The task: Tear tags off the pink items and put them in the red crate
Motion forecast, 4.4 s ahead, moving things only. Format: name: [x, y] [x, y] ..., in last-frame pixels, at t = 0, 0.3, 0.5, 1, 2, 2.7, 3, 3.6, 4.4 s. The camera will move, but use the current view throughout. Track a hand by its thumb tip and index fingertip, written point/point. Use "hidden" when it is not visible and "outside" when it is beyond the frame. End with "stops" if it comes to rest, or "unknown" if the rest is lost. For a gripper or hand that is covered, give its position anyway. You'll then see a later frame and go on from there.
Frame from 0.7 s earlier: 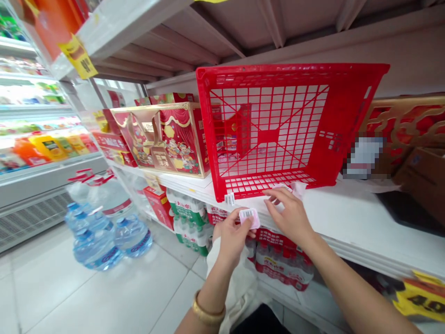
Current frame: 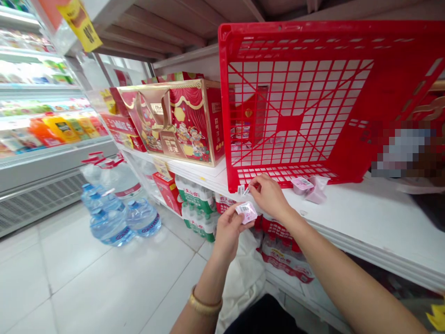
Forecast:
small pink packet with barcode: [246, 212] [250, 217] [261, 218] [281, 225] [333, 235] hidden outside hidden hidden
white barcode tag: [247, 189] [264, 192] [278, 207] [288, 219] [340, 226] hidden hidden hidden hidden
left hand: [248, 212]/[244, 204] [254, 216]/[245, 205] [266, 219]/[259, 203] [293, 225]/[282, 213] [342, 229]/[335, 220] unknown
right hand: [252, 186]/[249, 189] [271, 191]/[271, 193] [290, 206]/[289, 210] [303, 223]/[300, 226] [354, 232]/[353, 234] unknown

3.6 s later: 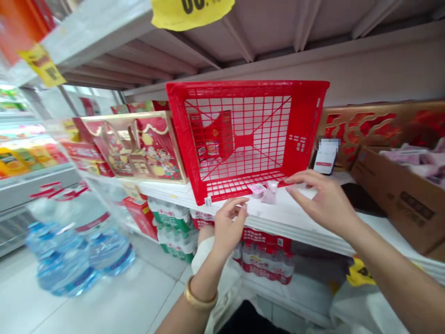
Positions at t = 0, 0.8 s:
left hand: [246, 207]/[248, 202] [206, 212]/[204, 211]
right hand: [289, 188]/[285, 185] [209, 201]/[206, 197]

